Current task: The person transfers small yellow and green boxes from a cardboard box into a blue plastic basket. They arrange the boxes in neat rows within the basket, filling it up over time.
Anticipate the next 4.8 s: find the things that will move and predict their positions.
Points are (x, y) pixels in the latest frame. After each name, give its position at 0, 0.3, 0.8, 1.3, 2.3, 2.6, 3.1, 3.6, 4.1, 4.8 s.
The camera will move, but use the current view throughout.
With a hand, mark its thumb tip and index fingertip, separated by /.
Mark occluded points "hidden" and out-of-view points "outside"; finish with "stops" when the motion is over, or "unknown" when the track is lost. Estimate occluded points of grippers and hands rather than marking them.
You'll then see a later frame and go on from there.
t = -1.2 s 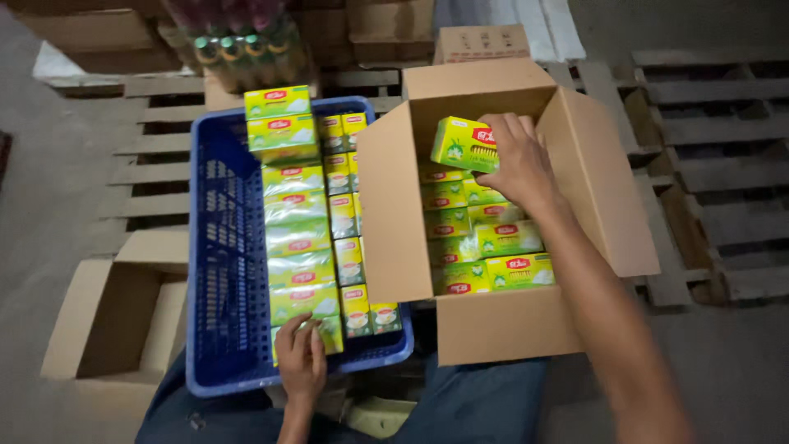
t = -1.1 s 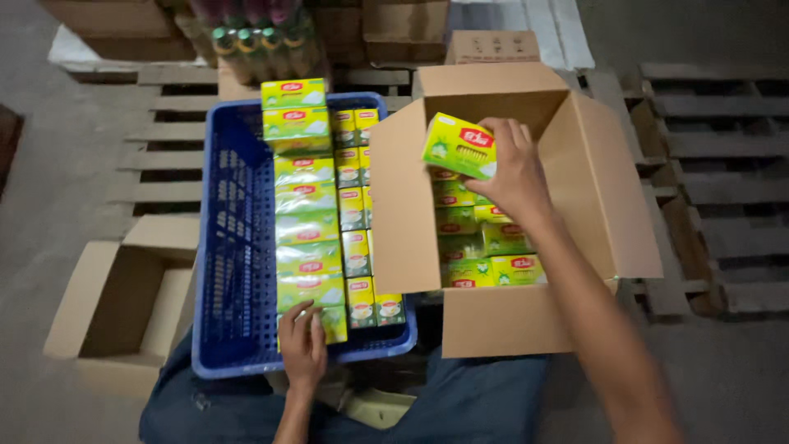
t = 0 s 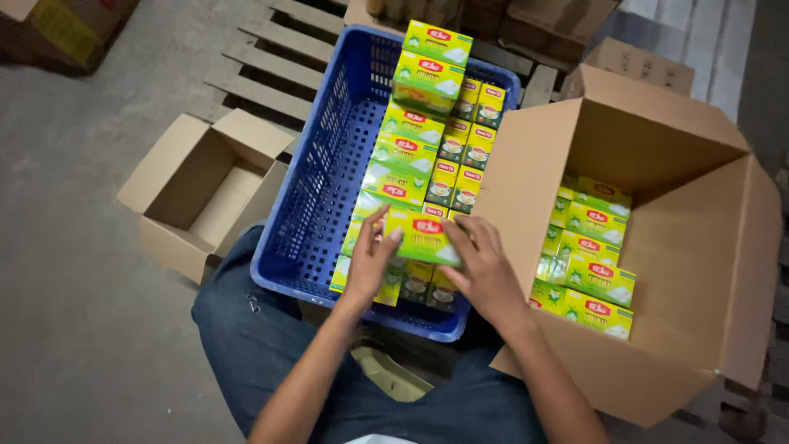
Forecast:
yellow and green tea box: (423, 236) (398, 159) (399, 106) (420, 105) stops
yellow and green tea box: (600, 279) (600, 279) (600, 279) (600, 279) (600, 279) (600, 279) (600, 279) (591, 273) (588, 267) (630, 222)
left hand: (403, 229)/(389, 202) (363, 155)/(358, 135) (371, 92)/(370, 84) (387, 87)/(393, 80) (381, 90)/(370, 79) (428, 205)/(422, 172) (428, 293)/(435, 271) (427, 287)/(434, 272) (425, 285)/(431, 276) (424, 289)/(424, 272)
right hand: (442, 269)/(443, 223) (490, 241)/(519, 206) (483, 244)/(509, 211) (483, 246)/(507, 212) (501, 243)/(531, 208) (604, 258)/(610, 251) (645, 284)/(649, 260) (608, 302)/(590, 254) (600, 297)/(600, 251) (627, 253)/(665, 202)

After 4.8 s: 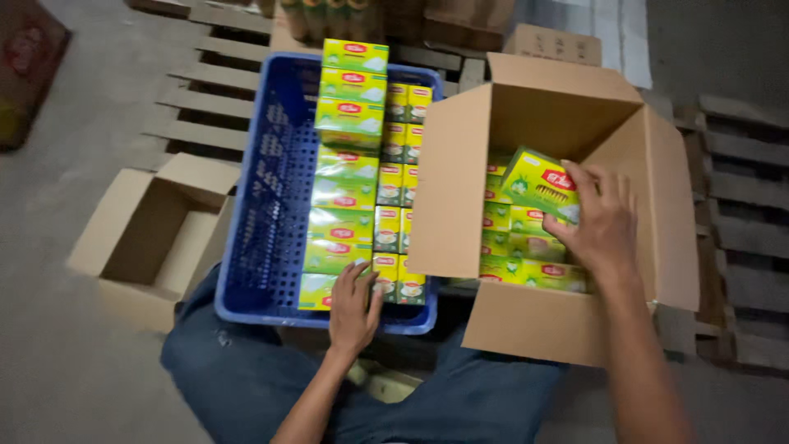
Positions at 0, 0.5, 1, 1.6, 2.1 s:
yellow and green tea box: (544, 187) (387, 253) (359, 265) (323, 202) (325, 155)
left hand: (380, 290)/(377, 274) (330, 274)/(334, 249) (342, 267)/(322, 228) (300, 201)/(284, 176) (296, 149)/(293, 137)
right hand: (549, 216)/(567, 164) (412, 282)/(390, 227) (381, 290)/(362, 243) (425, 255)/(442, 206) (429, 251)/(437, 211)

